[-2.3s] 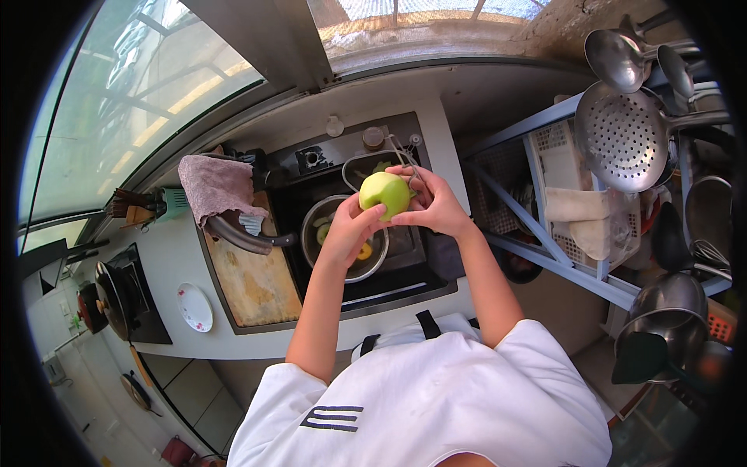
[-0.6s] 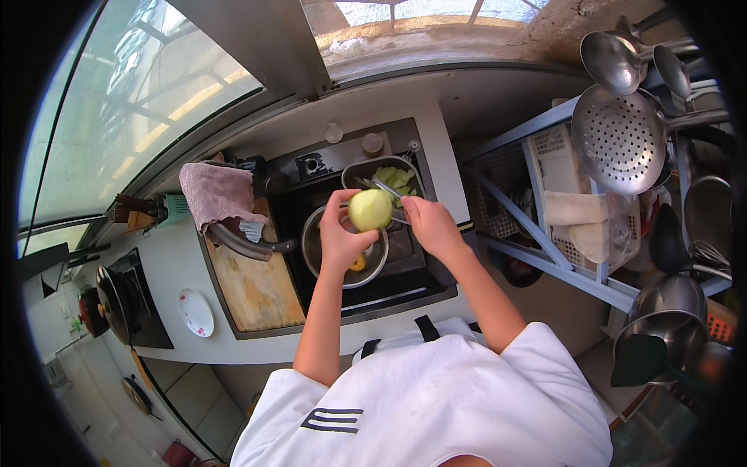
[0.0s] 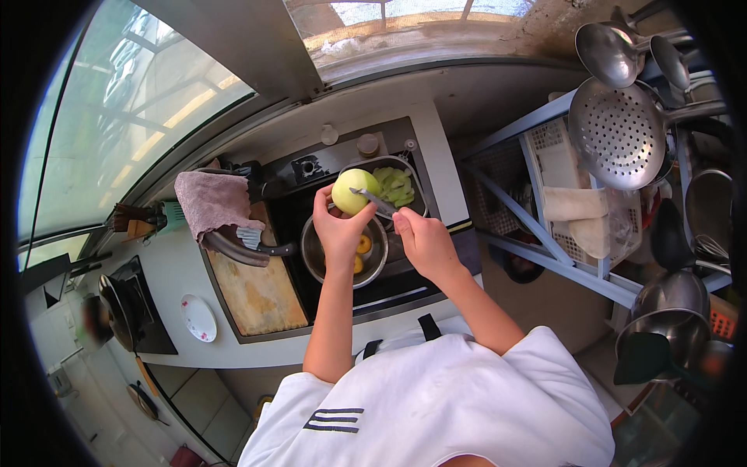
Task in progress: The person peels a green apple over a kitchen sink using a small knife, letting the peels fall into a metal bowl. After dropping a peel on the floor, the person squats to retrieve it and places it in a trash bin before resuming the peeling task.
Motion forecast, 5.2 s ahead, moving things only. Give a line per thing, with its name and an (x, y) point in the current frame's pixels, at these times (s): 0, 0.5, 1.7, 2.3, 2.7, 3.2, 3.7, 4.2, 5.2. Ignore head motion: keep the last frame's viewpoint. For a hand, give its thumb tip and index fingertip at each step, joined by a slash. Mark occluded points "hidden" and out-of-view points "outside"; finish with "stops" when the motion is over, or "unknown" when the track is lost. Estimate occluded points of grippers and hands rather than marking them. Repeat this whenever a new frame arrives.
green apple: (355, 191) (354, 201) (346, 194) (356, 192) (360, 197) (363, 191) (385, 203) (362, 190) (350, 183)
small metal peeling knife: (379, 203) (381, 192) (401, 202) (402, 189) (382, 198) (412, 179) (408, 167) (381, 198) (399, 174)
left hand: (375, 200)/(345, 184) (373, 213)/(347, 194) (362, 203)/(334, 183) (370, 205)/(343, 180) (373, 217)/(352, 184) (366, 213)/(357, 177) (380, 214)/(379, 187) (383, 204)/(349, 181) (365, 192)/(336, 175)
right hand: (397, 214)/(403, 227) (393, 200)/(396, 215) (409, 206)/(418, 210) (413, 197)/(417, 204) (399, 204)/(405, 215) (405, 187)/(405, 203) (392, 225)/(391, 179) (401, 208)/(409, 216) (412, 191)/(412, 200)

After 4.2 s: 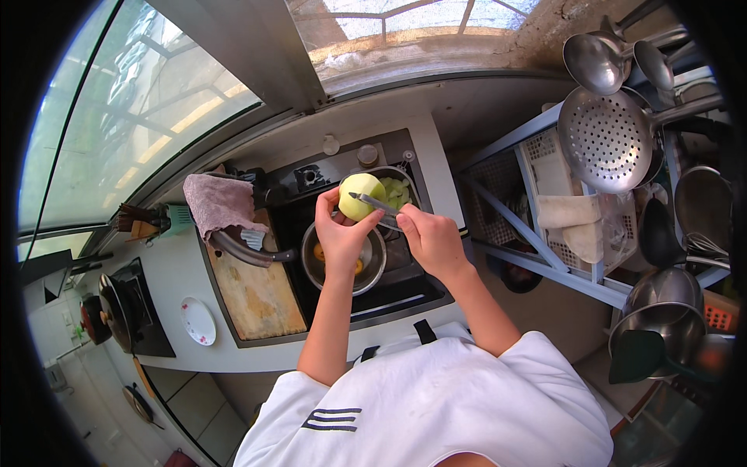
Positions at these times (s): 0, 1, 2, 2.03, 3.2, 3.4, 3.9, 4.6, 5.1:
green apple: (361, 197) (350, 192) (348, 199) (346, 199) (344, 207) (341, 210) (339, 209) (348, 198) (344, 202)
small metal peeling knife: (379, 205) (396, 183) (393, 189) (398, 200) (355, 202) (354, 202) (387, 189) (361, 201) (397, 208)
left hand: (381, 211)/(348, 189) (364, 199)/(336, 184) (366, 207)/(333, 193) (360, 206)/(330, 191) (347, 211)/(336, 203) (345, 211)/(335, 207) (346, 216)/(325, 205) (361, 207)/(335, 195) (355, 209)/(336, 192)
right hand: (398, 215)/(405, 222) (409, 199)/(409, 208) (402, 197)/(408, 208) (403, 198)/(410, 209) (369, 214)/(378, 223) (365, 214)/(375, 222) (394, 197)/(402, 209) (373, 215)/(384, 223) (401, 203)/(409, 212)

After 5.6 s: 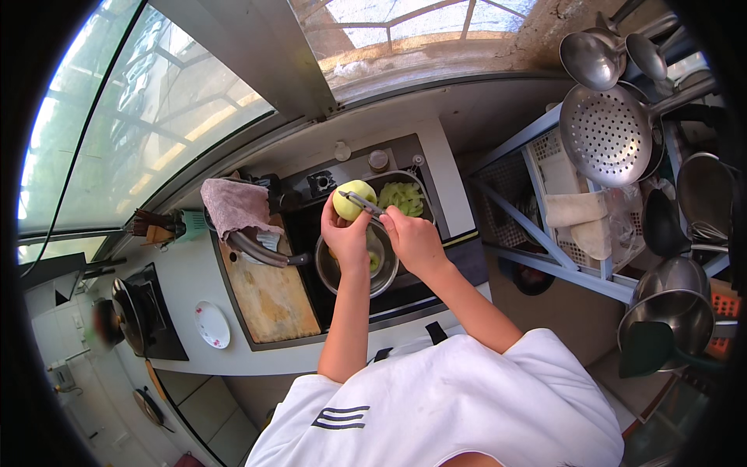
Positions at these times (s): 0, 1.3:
green apple: (354, 201) (397, 211)
small metal peeling knife: (366, 204) (427, 169)
left hand: (369, 205)/(340, 188) (396, 237)/(370, 190)
right hand: (381, 217)/(392, 224) (410, 223)/(404, 185)

